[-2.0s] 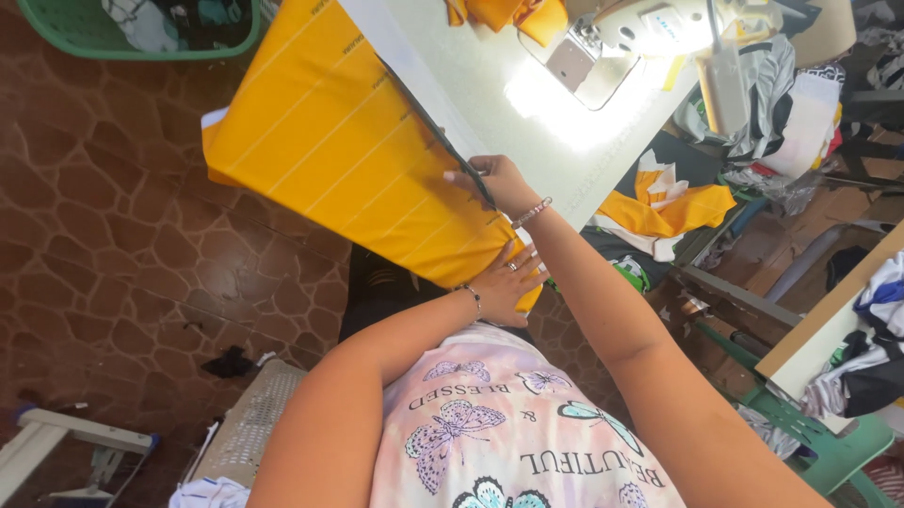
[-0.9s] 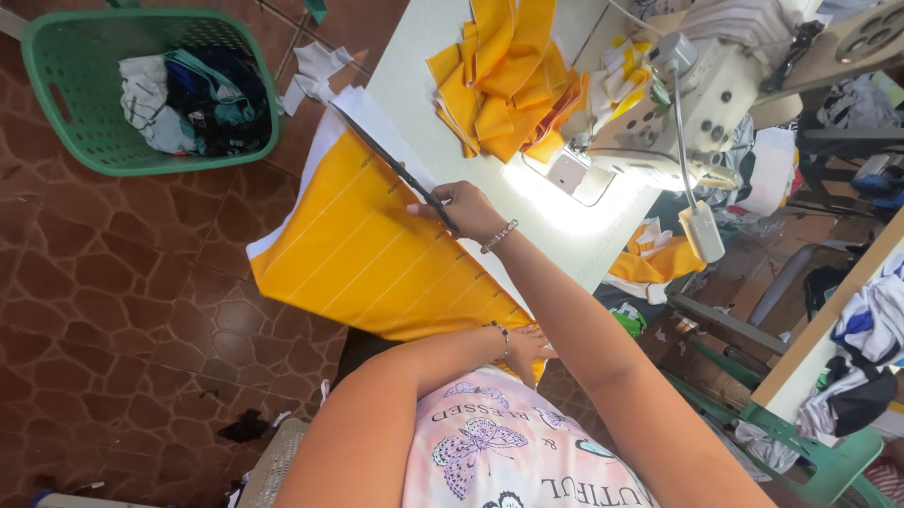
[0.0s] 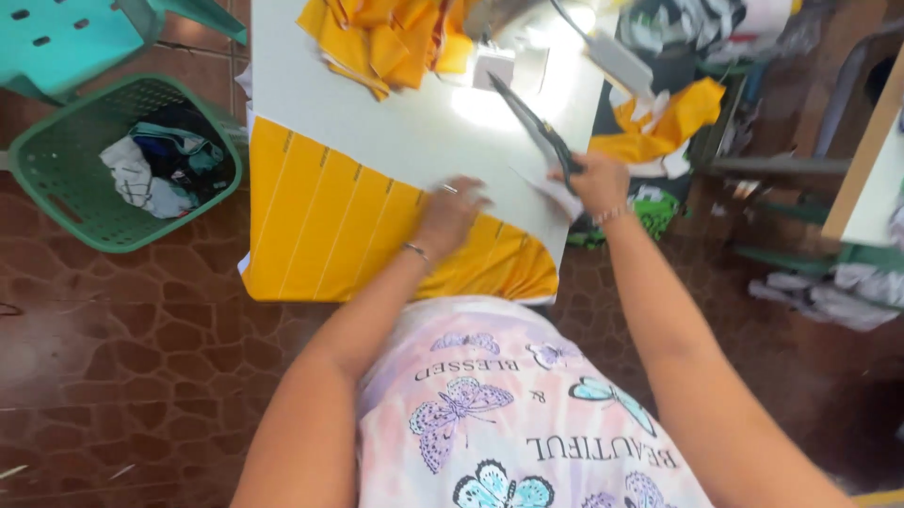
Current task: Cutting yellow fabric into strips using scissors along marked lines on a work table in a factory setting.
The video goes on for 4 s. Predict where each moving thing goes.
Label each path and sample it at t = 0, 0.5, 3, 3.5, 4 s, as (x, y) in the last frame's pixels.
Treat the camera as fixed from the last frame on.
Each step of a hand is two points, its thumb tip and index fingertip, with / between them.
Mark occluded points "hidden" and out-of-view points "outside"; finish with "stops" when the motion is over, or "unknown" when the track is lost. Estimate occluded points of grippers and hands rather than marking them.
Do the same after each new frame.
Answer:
black tailor scissors: (544, 130) (561, 144) stops
yellow lined fabric panel: (381, 233) (379, 250) (414, 124) (402, 233) (395, 300)
left hand: (475, 218)/(491, 204) (447, 232)/(449, 221) unknown
right hand: (552, 170)/(568, 165) (474, 255)/(474, 232) outside unknown

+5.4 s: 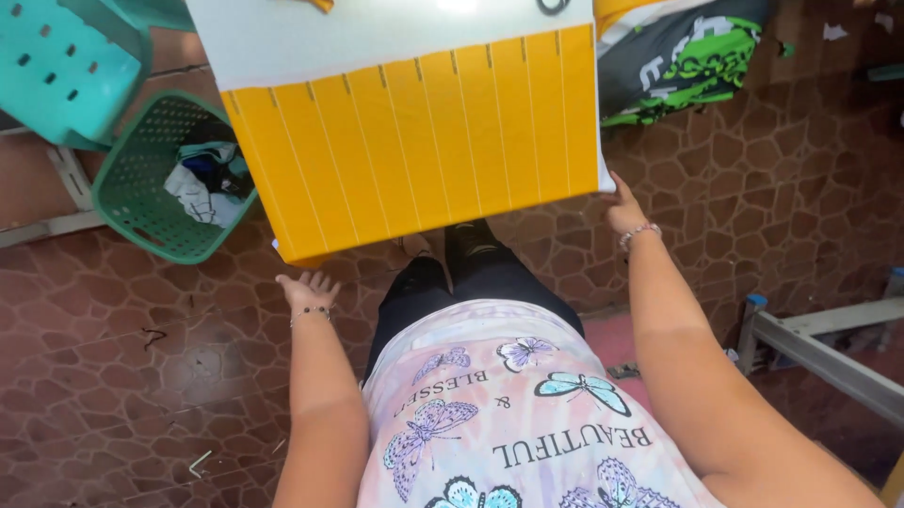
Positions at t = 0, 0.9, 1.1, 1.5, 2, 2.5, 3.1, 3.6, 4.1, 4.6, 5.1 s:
black tailor scissors: (548, 4) (548, 4) (548, 4) (548, 4) (548, 4) (548, 4) outside outside (601, 234) (590, 196) (593, 196)
yellow lined fabric panel: (421, 148) (419, 193) (417, 184) (416, 165) (404, 141) (408, 138) (413, 133) (398, 128) (404, 125) stops
left hand: (276, 278)/(303, 273) (266, 325)/(252, 300) (251, 304)/(244, 300) (193, 212)/(198, 210) (186, 133)/(194, 137) (195, 122)/(190, 108) (406, 143)/(399, 80) (421, 148)/(413, 85) (487, 134)/(476, 73) (501, 132)/(487, 72) (501, 134)/(487, 73)
right hand: (607, 218)/(607, 175) (613, 248)/(605, 232) (626, 259)/(606, 222) (623, 165)/(619, 156) (597, 71)/(606, 81) (599, 71)/(613, 86) outside (580, 78)/(583, 59) (604, 269)/(605, 281) (579, 232)/(579, 246) (579, 234)/(586, 248)

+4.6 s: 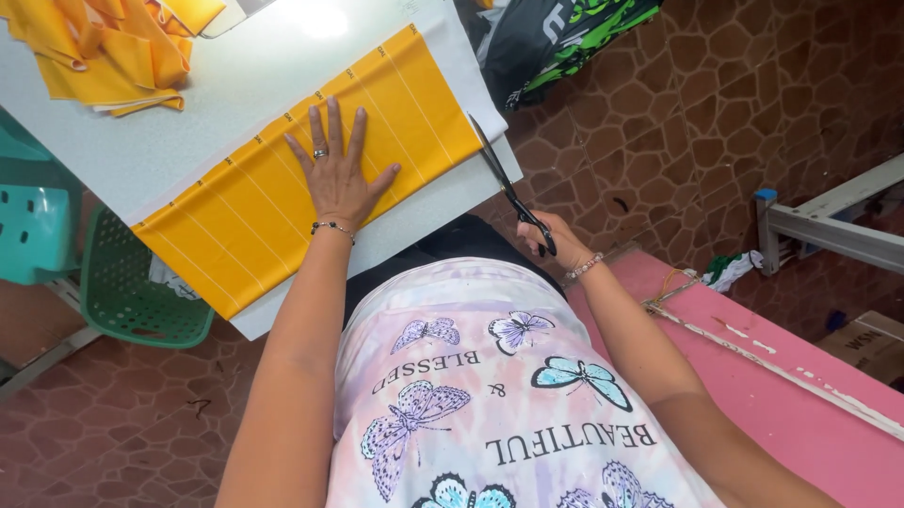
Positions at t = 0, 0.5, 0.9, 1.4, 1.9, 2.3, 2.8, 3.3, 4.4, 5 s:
black tailor scissors: (510, 190) (510, 193) (500, 172) (498, 165) (487, 145) (471, 111) (529, 167) (497, 209) (468, 172) (459, 150)
left hand: (398, 161)/(363, 107) (399, 162)/(363, 107) (398, 162)/(364, 107) (398, 161)/(364, 107) (397, 160)/(363, 107) (396, 161)/(362, 107) (381, 161)/(345, 110) (385, 176)/(348, 122) stops
right hand: (515, 225)/(521, 237) (513, 229)/(526, 240) (506, 202)/(513, 219) (494, 198)/(508, 212) (479, 175)/(498, 189) (458, 141)/(481, 160) (524, 213)/(535, 220) (498, 252)/(517, 264) (467, 221)/(487, 231) (451, 193)/(471, 201)

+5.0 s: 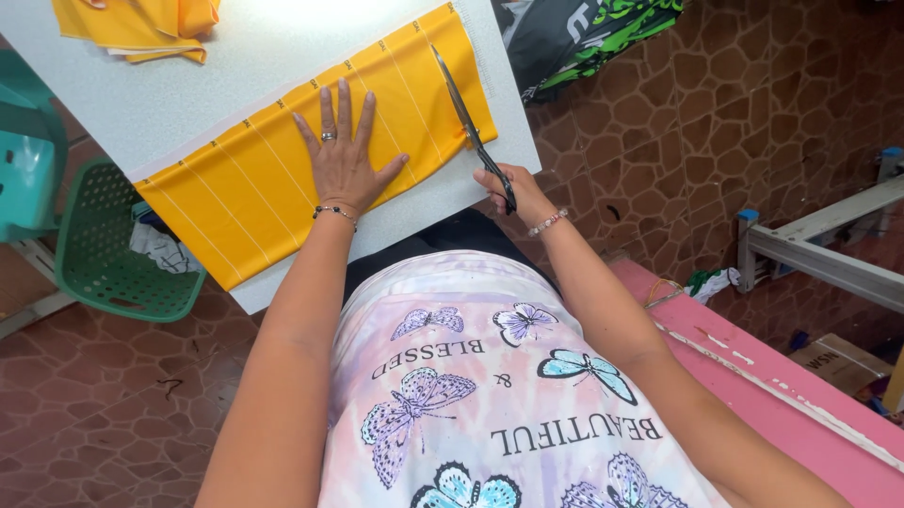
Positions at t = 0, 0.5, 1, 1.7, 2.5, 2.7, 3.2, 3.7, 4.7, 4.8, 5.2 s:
black tailor scissors: (475, 137) (471, 119) (468, 95) (478, 216) (468, 211) (469, 209) (452, 179) (436, 148) (460, 164) (474, 209) (443, 239)
yellow lined fabric panel: (322, 150) (318, 146) (303, 156) (303, 156) (307, 160) (306, 160) (304, 156) (299, 155) (278, 167) (278, 163) (287, 166)
left hand: (408, 153)/(373, 93) (406, 150)/(371, 89) (392, 149)/(359, 92) (347, 166)/(301, 117) (349, 165)/(301, 116) (349, 166)/(300, 116) (348, 165)/(299, 116) (347, 166)/(299, 115) (330, 166)/(282, 120) (316, 173)/(270, 130) (319, 190)/(274, 142)
right hand: (473, 175)/(492, 185) (469, 156)/(484, 169) (464, 142)/(485, 159) (485, 258)/(503, 274) (468, 249)/(486, 257) (470, 250)/(492, 260) (450, 222)/(475, 232) (434, 189)/(456, 201) (459, 211)/(471, 220) (480, 254)/(489, 261) (445, 276)/(466, 292)

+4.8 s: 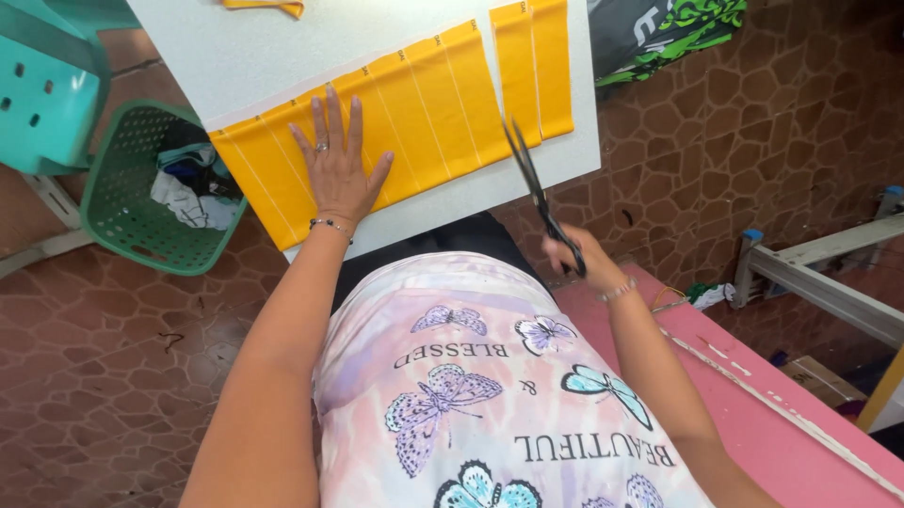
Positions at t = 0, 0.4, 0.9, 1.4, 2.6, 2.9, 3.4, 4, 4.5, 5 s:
black tailor scissors: (541, 202) (507, 227) (501, 217) (487, 181) (469, 120) (487, 129) (487, 244) (465, 222) (464, 212) (458, 193)
yellow lined fabric panel: (359, 134) (364, 138) (364, 137) (364, 135) (348, 138) stops
left hand: (392, 149)/(357, 100) (390, 165)/(356, 112) stops
right hand: (543, 246)/(548, 253) (505, 263)/(522, 280) (494, 256)/(520, 272) (480, 223)/(494, 239) (464, 159)/(482, 180) (478, 176)/(493, 194) (490, 280)/(507, 294) (463, 259)/(476, 272) (463, 249)/(475, 264) (453, 231)/(472, 248)

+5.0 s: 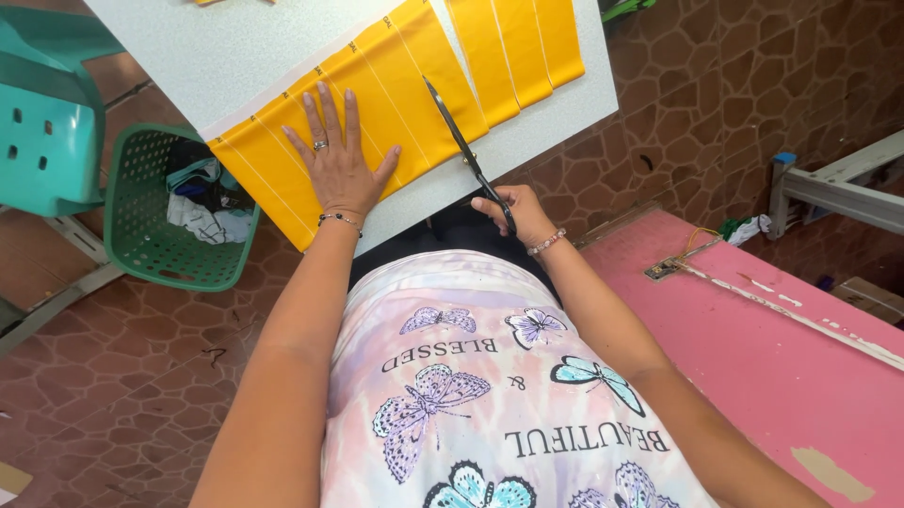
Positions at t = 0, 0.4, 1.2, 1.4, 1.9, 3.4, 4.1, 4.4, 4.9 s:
black tailor scissors: (470, 159) (451, 127) (442, 101) (489, 102) (615, 79) (560, 66) (599, 133) (607, 149) (597, 159)
yellow lined fabric panel: (349, 124) (343, 119) (334, 131) (346, 118) (359, 127) (347, 139) (359, 106) (394, 81) (395, 76)
bunch of yellow fabric strips: (517, 54) (517, 54) (517, 54) (517, 54) (517, 54) outside hidden hidden hidden
left hand: (396, 144)/(348, 91) (396, 140)/(348, 87) (395, 147)/(347, 86) (390, 142)/(348, 81) (419, 115)/(394, 63) outside (424, 111)/(431, 53) (396, 77)/(405, 23) (352, 120)/(310, 77)
right hand: (471, 201)/(493, 216) (451, 171)/(474, 185) (440, 145)/(458, 154) (481, 147)/(514, 168) (590, 113)/(621, 143) (564, 111)/(590, 123) (597, 166)/(613, 181) (603, 192)/(632, 206) (592, 211)/(611, 215)

